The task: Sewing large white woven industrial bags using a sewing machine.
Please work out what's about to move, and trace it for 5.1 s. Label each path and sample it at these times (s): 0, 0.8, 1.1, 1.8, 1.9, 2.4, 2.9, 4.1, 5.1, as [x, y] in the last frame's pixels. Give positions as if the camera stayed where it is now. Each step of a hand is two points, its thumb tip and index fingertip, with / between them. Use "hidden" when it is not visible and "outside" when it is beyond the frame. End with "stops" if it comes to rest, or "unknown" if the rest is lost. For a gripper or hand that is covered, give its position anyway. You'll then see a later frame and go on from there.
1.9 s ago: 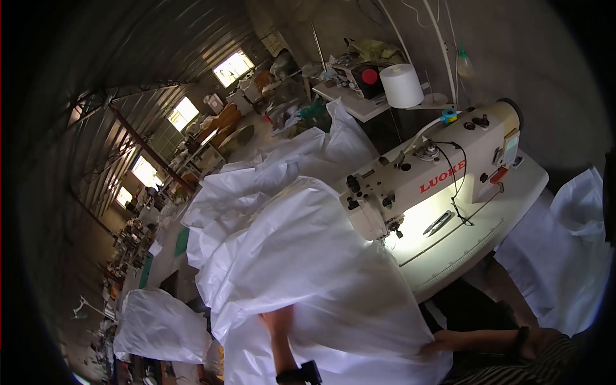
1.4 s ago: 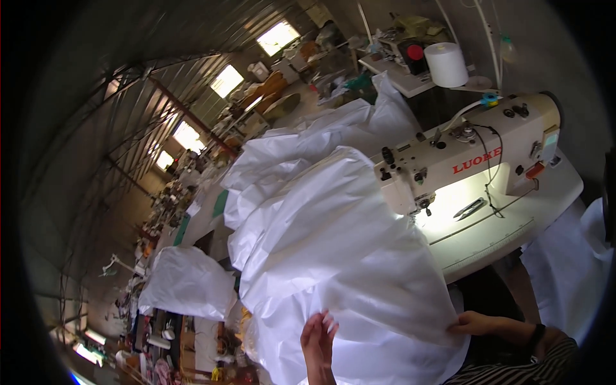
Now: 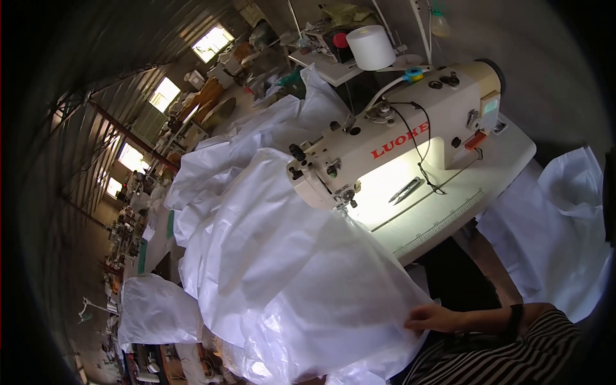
white woven bag with clear plastic liner: [294, 274] [291, 268] [297, 274] [294, 276] [293, 275] [282, 262] [268, 246] [284, 268] [273, 247]
left hand: [331, 371]/[326, 365] [329, 336]/[300, 331] [282, 356]/[282, 356] [425, 331]/[423, 327] [432, 339]/[430, 330] [313, 290]/[295, 280] [295, 244]/[285, 242] [396, 320]/[392, 319] [289, 256]/[275, 245]
right hand: [404, 326]/[402, 329] [424, 315]/[417, 289] [415, 321]/[412, 319] [415, 305]/[413, 280] [413, 302]/[412, 274] [399, 313]/[384, 294] [375, 262]/[365, 244] [423, 306]/[418, 304] [372, 266]/[364, 247]

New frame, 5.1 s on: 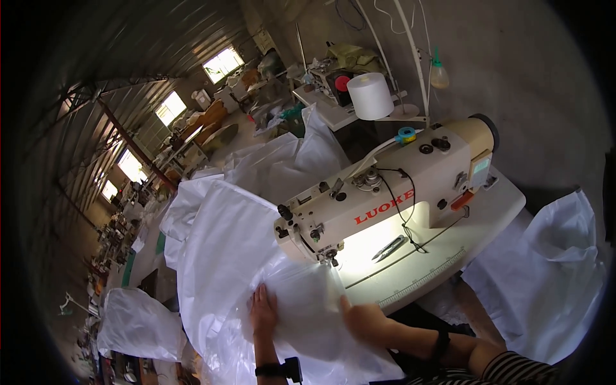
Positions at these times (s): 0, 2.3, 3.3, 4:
white woven bag with clear plastic liner: [260, 289] [271, 306] [265, 300] [265, 302]
left hand: [275, 297]/[262, 286] outside outside/[319, 383] outside/[322, 380]
right hand: [353, 315]/[346, 297] [382, 339]/[384, 313] [392, 339]/[380, 321] [389, 337]/[380, 317]

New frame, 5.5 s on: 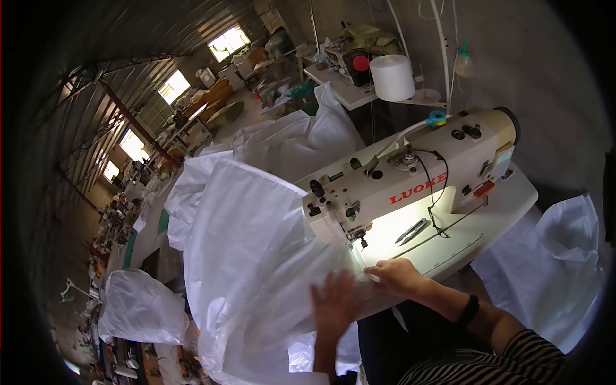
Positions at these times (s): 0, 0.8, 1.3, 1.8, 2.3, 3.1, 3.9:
white woven bag with clear plastic liner: [258, 269] [255, 267] stops
left hand: [357, 304]/[347, 283] [363, 284]/[357, 268] [355, 259]/[351, 262] [352, 255]/[343, 254] [353, 259]/[350, 254] [351, 252]/[343, 253] [346, 249]/[337, 245]
right hand: [376, 280]/[371, 269] [373, 267]/[364, 263] [370, 260]/[364, 254] [363, 262]/[365, 254] [360, 252]/[368, 250] [365, 255]/[368, 253] [366, 253]/[364, 250]

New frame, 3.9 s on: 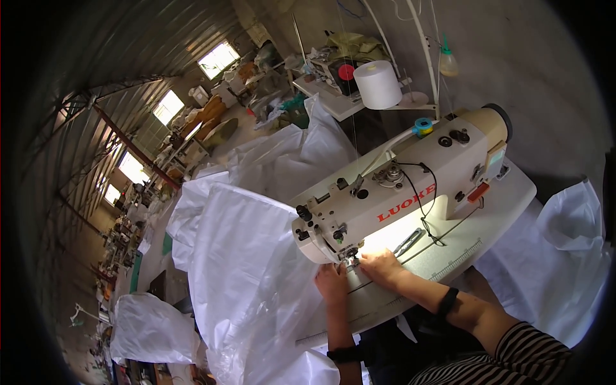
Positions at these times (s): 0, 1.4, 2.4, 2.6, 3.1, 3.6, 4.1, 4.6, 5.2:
white woven bag with clear plastic liner: [250, 287] [270, 253] [270, 253] [270, 253] [237, 328] [218, 327] [271, 295] [288, 334] [291, 354]
left hand: [343, 264]/[334, 261] outside [362, 351]/[361, 341] [348, 359]/[342, 348] outside/[283, 383] outside [258, 289]/[241, 278] [232, 363]/[224, 360] [350, 352]/[341, 348]
right hand: [363, 267]/[361, 264] [363, 268]/[358, 266] [491, 359]/[491, 354] [491, 359]/[492, 355] [412, 337]/[411, 330] [305, 355]/[306, 357] [412, 338]/[408, 341] [420, 367]/[415, 368] [422, 373]/[416, 367]

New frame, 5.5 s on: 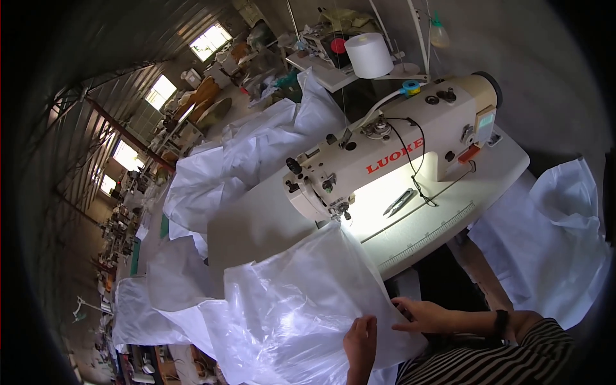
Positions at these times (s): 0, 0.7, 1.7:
left hand: [376, 322]/[372, 320] [412, 325]/[411, 317] [377, 295]/[376, 279]
right hand: [398, 325]/[398, 313] [393, 296]/[390, 273] [398, 294]/[387, 278]

